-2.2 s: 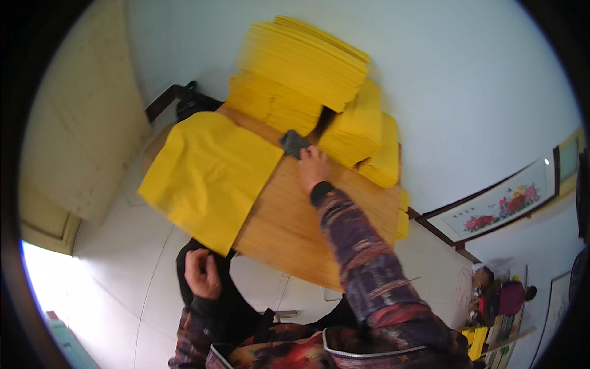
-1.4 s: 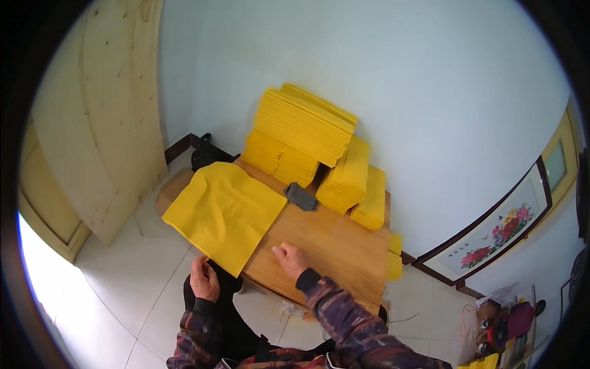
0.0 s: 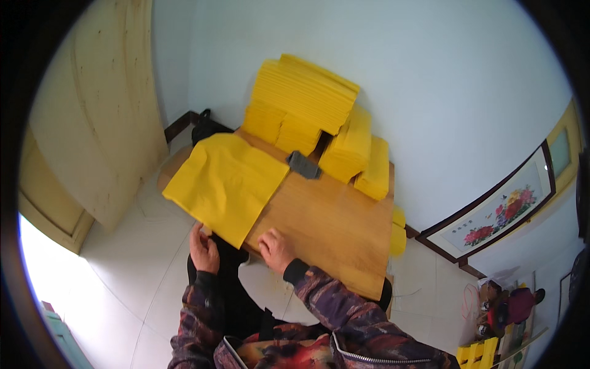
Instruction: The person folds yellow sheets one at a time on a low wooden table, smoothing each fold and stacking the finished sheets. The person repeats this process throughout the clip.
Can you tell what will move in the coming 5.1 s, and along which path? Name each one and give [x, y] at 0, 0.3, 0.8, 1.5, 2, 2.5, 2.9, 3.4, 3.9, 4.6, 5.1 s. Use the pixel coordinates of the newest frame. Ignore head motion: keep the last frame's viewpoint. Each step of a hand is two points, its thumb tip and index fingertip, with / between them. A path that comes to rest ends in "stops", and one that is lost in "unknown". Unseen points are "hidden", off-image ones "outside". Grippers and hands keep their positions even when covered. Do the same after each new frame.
left hand: [207, 241]/[201, 223] [212, 243]/[206, 220] [218, 242]/[217, 212] [216, 240]/[222, 215] [223, 222]/[224, 223] [220, 222]/[223, 223] [223, 227]/[224, 225] [222, 225]/[223, 226] [224, 229]/[224, 225] [224, 230]/[223, 225] [222, 223]/[223, 224]
right hand: [261, 243]/[262, 242] [266, 243]/[265, 235] [258, 233]/[244, 220] [254, 227]/[255, 223] [253, 227]/[249, 212] [253, 231]/[252, 227] [252, 230]/[252, 223] [248, 224]/[251, 221] [246, 224]/[250, 222] [244, 222]/[248, 222] [257, 230]/[255, 226]

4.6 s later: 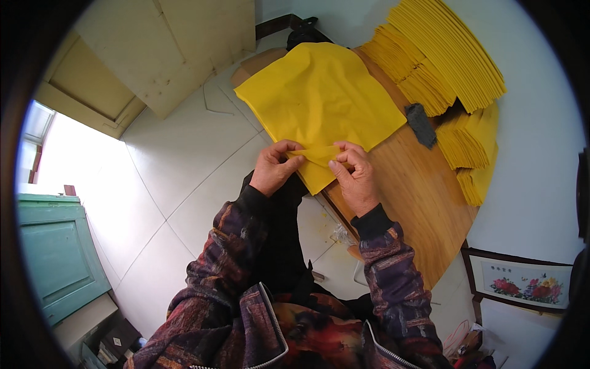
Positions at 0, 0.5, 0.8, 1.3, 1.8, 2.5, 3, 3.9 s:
right hand: [332, 162]/[336, 163] [345, 179]/[345, 173] [359, 180]/[360, 164] [417, 138]/[419, 135] [361, 182]/[365, 171] [336, 177]/[335, 174] [336, 173]/[340, 171] [335, 185]/[333, 173]

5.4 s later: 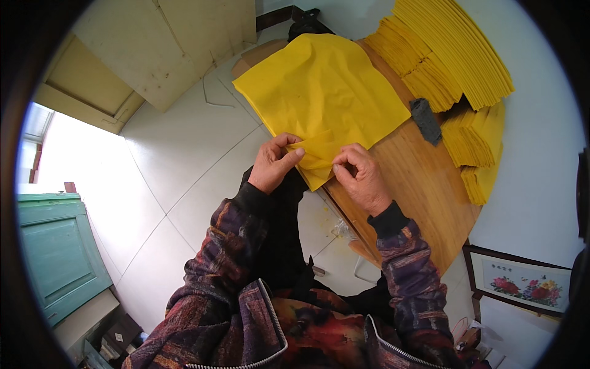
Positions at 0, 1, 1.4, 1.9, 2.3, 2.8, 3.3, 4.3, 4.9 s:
left hand: [302, 151]/[303, 146] [307, 162]/[304, 142] [307, 161]/[304, 143] [305, 160]/[304, 143] [303, 159]/[304, 143] [302, 159]/[305, 144] [302, 158]/[305, 145] [294, 146]/[296, 145] [300, 143]/[302, 143]
right hand: [338, 166]/[339, 165] [336, 170]/[339, 166] [332, 164]/[333, 165] [332, 163]/[334, 166] [333, 166]/[334, 168] [337, 162]/[337, 165] [339, 157]/[342, 160] [422, 127]/[427, 125] [345, 159]/[356, 148]

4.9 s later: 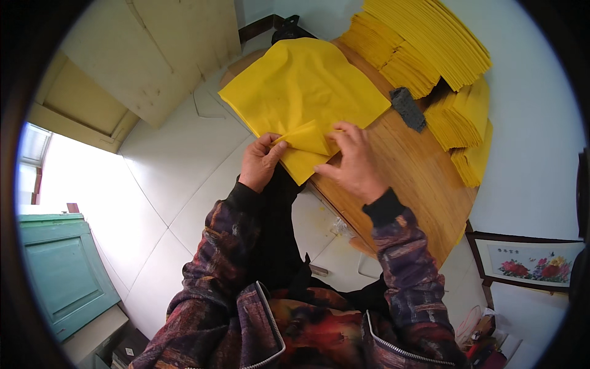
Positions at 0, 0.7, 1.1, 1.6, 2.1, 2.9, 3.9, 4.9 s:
right hand: [329, 153]/[338, 141] [328, 127]/[334, 121] [326, 169]/[319, 158] [325, 159]/[326, 155] [321, 158]/[322, 147] [321, 166]/[321, 158] [328, 174]/[327, 165] [321, 162]/[321, 154]

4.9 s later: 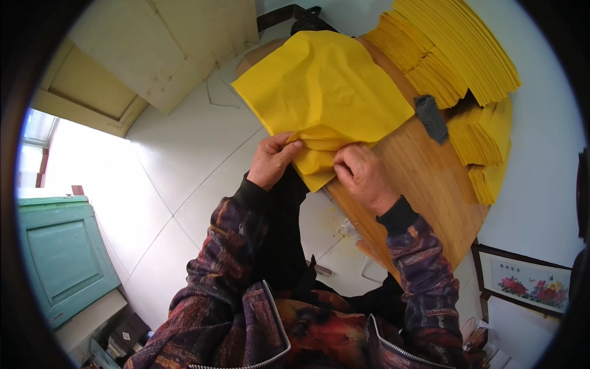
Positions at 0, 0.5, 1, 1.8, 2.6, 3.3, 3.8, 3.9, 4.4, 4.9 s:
left hand: [300, 144]/[306, 139] [300, 143]/[306, 139] [302, 148]/[309, 142] [299, 143]/[304, 138] [300, 152]/[303, 151] [302, 148]/[306, 149] [300, 166]/[306, 157] [301, 162]/[306, 154] [301, 151]/[307, 149] [303, 160]/[309, 150]
right hand: [338, 168]/[339, 160] [334, 173]/[335, 165] [339, 148]/[342, 146] [337, 176]/[333, 166] [328, 192]/[326, 180] [329, 184]/[334, 180] stops

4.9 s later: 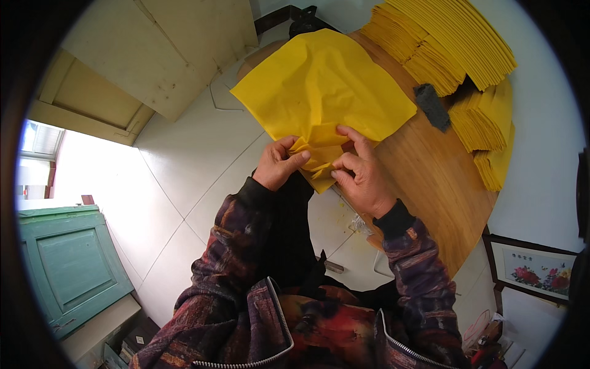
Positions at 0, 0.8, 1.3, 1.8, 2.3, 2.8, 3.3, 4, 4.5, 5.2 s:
left hand: [308, 154]/[313, 145] [303, 153]/[304, 148] [306, 147]/[310, 144] [309, 144]/[314, 140] [307, 158]/[313, 147] [303, 169]/[314, 146] [308, 163]/[316, 147] [310, 149]/[316, 146] [306, 166]/[317, 144] [304, 166]/[317, 144]
right hand: [334, 173]/[342, 170] [411, 128]/[417, 122] [435, 119]/[439, 122] [336, 184]/[333, 172] [340, 176]/[341, 168] [341, 174]/[342, 166] [340, 175]/[340, 166] [341, 176]/[342, 170] stops

